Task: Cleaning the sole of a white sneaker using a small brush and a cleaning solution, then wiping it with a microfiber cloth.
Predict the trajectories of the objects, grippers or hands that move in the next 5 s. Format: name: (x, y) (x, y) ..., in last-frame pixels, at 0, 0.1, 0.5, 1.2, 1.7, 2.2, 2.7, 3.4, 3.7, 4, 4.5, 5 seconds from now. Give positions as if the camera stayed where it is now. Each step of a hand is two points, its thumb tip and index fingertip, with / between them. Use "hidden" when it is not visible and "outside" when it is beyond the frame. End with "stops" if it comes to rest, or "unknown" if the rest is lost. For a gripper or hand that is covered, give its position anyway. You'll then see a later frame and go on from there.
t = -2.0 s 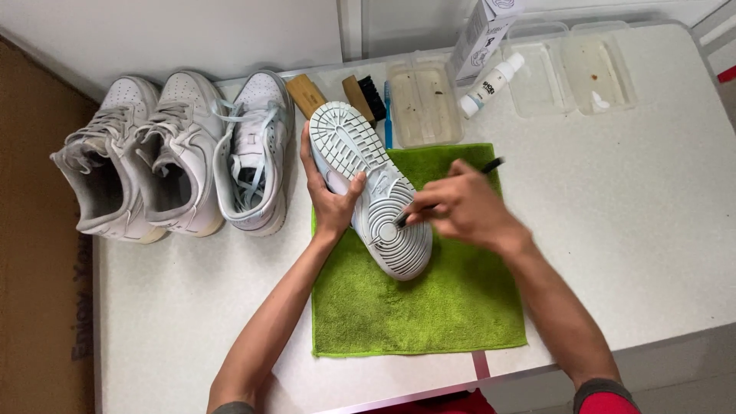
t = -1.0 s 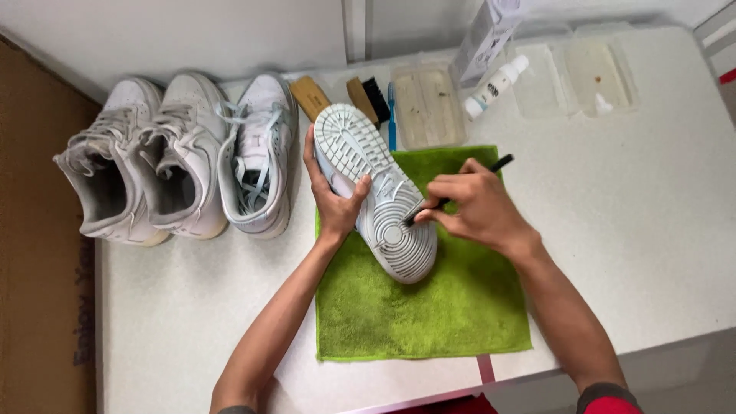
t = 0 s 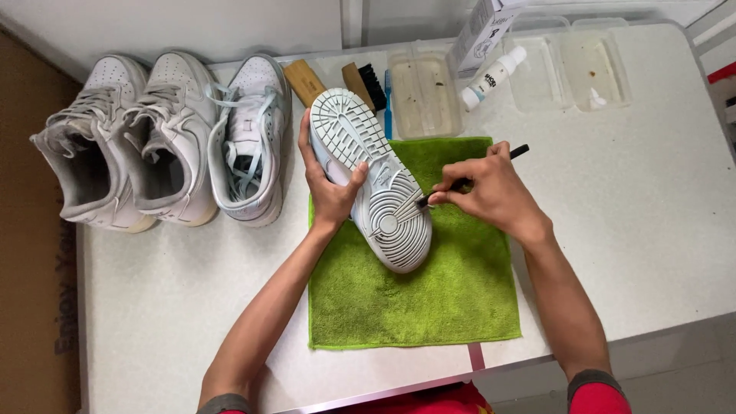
thin black detailing brush: (473, 176) (462, 181) (470, 182) (464, 185) (476, 182) (466, 186) (466, 186) (492, 169) (455, 191) (462, 186) (453, 195) (453, 194)
right hand: (428, 201)/(443, 195) (415, 208)/(430, 205) (422, 207)/(437, 202) (418, 210)/(432, 211) (433, 203)/(436, 202) (424, 212)/(430, 209) (422, 214)/(432, 209) (443, 190)/(454, 188) (408, 219)/(423, 210) (417, 211)/(430, 208) (408, 222)/(423, 218) (409, 220)/(425, 220)

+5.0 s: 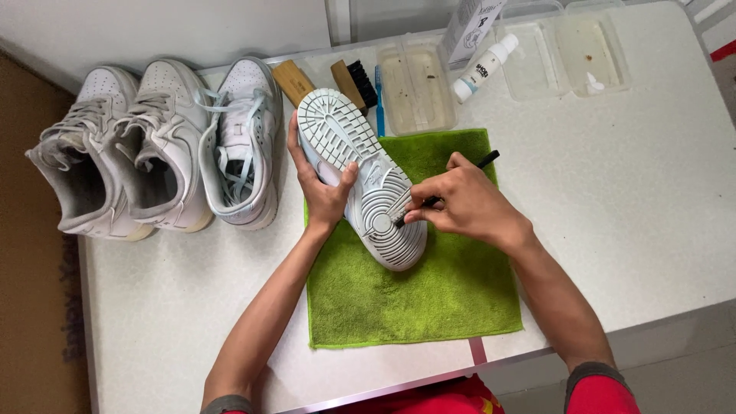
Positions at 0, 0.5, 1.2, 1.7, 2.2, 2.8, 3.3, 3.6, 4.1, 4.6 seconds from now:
thin black detailing brush: (446, 189) (443, 189) (456, 170) (462, 172) (469, 174) (469, 171) (458, 181) (461, 177) (488, 114) (477, 117)
right hand: (403, 216)/(419, 217) (401, 216)/(416, 216) (410, 195)/(426, 191) (419, 195)/(431, 194) (426, 201)/(440, 195) (423, 193)/(434, 190) (416, 209)/(427, 203) (417, 202)/(428, 198) (481, 118)/(483, 104) (467, 118)/(471, 105)

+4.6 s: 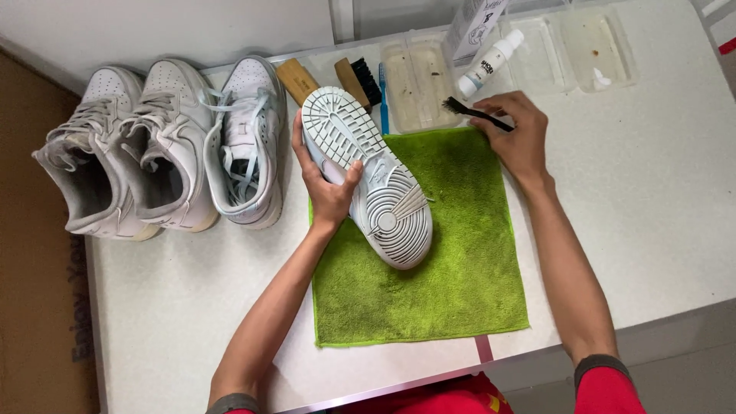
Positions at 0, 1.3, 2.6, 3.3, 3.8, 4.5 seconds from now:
green microfiber cloth: (414, 239) (391, 257) (385, 254) (404, 242) (403, 240) (413, 239)
right hand: (470, 116)/(475, 103) (409, 192)/(401, 179) (397, 210)/(388, 180) (485, 165)/(495, 134) (441, 285)/(443, 226) (478, 155)/(497, 106)

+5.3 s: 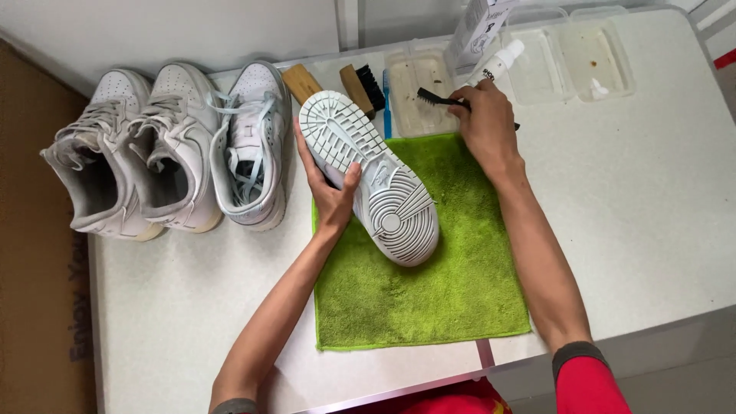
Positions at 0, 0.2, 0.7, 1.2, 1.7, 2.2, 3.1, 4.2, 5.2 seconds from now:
thin black detailing brush: (467, 108) (468, 111) (489, 110) (453, 205) (444, 215) (445, 215) (451, 220) (442, 197) (443, 209)
left hand: (360, 166)/(294, 119) (361, 160)/(297, 118) (363, 161)/(302, 119) (376, 163)/(302, 115) (385, 173)/(304, 118) (383, 170)/(306, 117) (380, 169)/(306, 116) stops
right hand: (451, 102)/(452, 99) (451, 110)/(452, 98) (462, 105)/(470, 97) (420, 209)/(425, 202) (416, 216)/(421, 217) (417, 215)/(421, 213) (417, 228)/(426, 230) (415, 217)/(423, 225) (409, 225)/(425, 228)

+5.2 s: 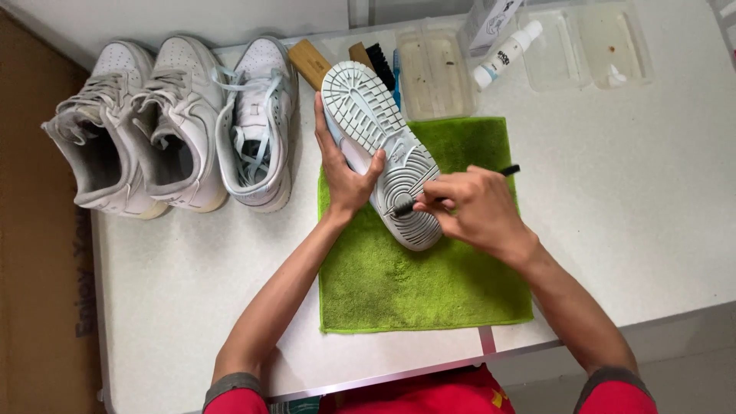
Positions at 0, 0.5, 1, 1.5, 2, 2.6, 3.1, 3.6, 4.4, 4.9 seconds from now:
thin black detailing brush: (455, 190) (463, 182) (466, 187) (467, 174) (459, 177) (475, 172) (459, 184) (468, 179) (458, 175) (467, 178)
right hand: (418, 207)/(434, 210) (421, 192)/(438, 199) (425, 208)/(438, 207) (424, 191)/(435, 195) (417, 196)/(432, 198) (429, 185)/(442, 187) (417, 204)/(425, 202) (424, 195)/(440, 199) (413, 191)/(429, 196) (424, 197)/(436, 195)

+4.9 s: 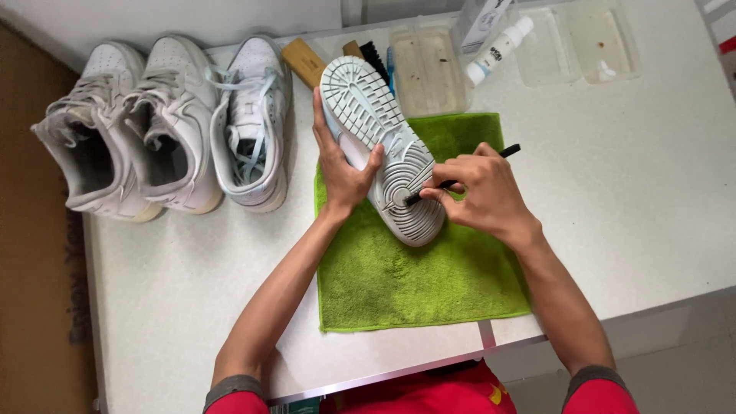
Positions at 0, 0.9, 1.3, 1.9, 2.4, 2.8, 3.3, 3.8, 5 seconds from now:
thin black detailing brush: (462, 174) (445, 185) (461, 172) (489, 96) (490, 129) (450, 186) (448, 185) (450, 180) (495, 100)
right hand: (421, 194)/(433, 192) (401, 206)/(417, 208) (417, 190)/(430, 193) (443, 86)/(456, 88) (436, 137)/(444, 136) (401, 203)/(415, 203) (399, 199)/(416, 203) (399, 196)/(418, 200) (456, 94)/(462, 83)

